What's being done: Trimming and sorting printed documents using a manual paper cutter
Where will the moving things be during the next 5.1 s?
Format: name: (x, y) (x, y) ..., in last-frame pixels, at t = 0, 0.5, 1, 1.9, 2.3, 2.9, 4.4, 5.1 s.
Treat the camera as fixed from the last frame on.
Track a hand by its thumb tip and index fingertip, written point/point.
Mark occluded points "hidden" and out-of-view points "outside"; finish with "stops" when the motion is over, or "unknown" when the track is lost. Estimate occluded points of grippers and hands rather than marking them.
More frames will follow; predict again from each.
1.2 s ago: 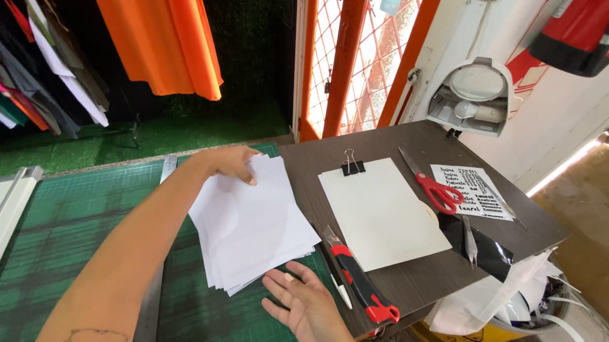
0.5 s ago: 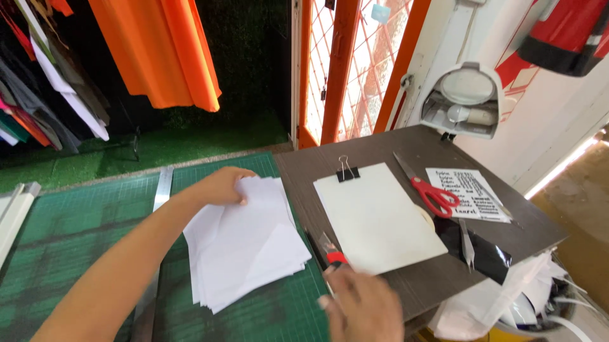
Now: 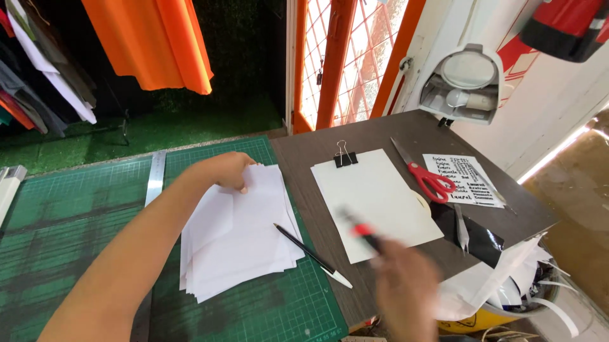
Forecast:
stack of white printed sheets: (239, 231) (233, 235) (230, 236) (220, 181) (218, 186) (219, 203) (231, 194) (242, 185)
red and black utility knife: (374, 243) (503, 205) (491, 230) stops
left hand: (243, 192)/(257, 170) (235, 192)/(251, 173) (225, 193)/(235, 178) (176, 168)/(171, 156) (153, 195)/(101, 130) (162, 203)/(153, 158) (179, 210)/(178, 181) (183, 207)/(197, 193)
right hand: (387, 259)/(386, 239) (504, 213)/(510, 200) (402, 254)/(390, 239) (266, 233)/(279, 198) (267, 197)/(273, 178) (262, 212)/(270, 180) (267, 201)/(270, 187) (306, 179)/(286, 180)

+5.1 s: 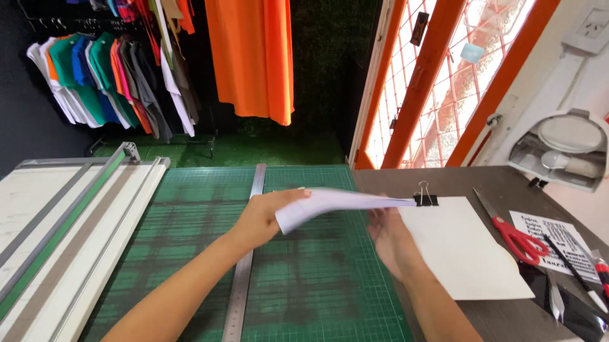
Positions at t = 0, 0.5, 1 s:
stack of white printed sheets: (341, 203) (331, 226) (328, 212)
left hand: (293, 211)/(307, 202) (289, 216)/(304, 214) (290, 206)/(286, 189)
right hand: (397, 209)/(376, 207) (366, 228)/(365, 213) (362, 226)/(363, 213)

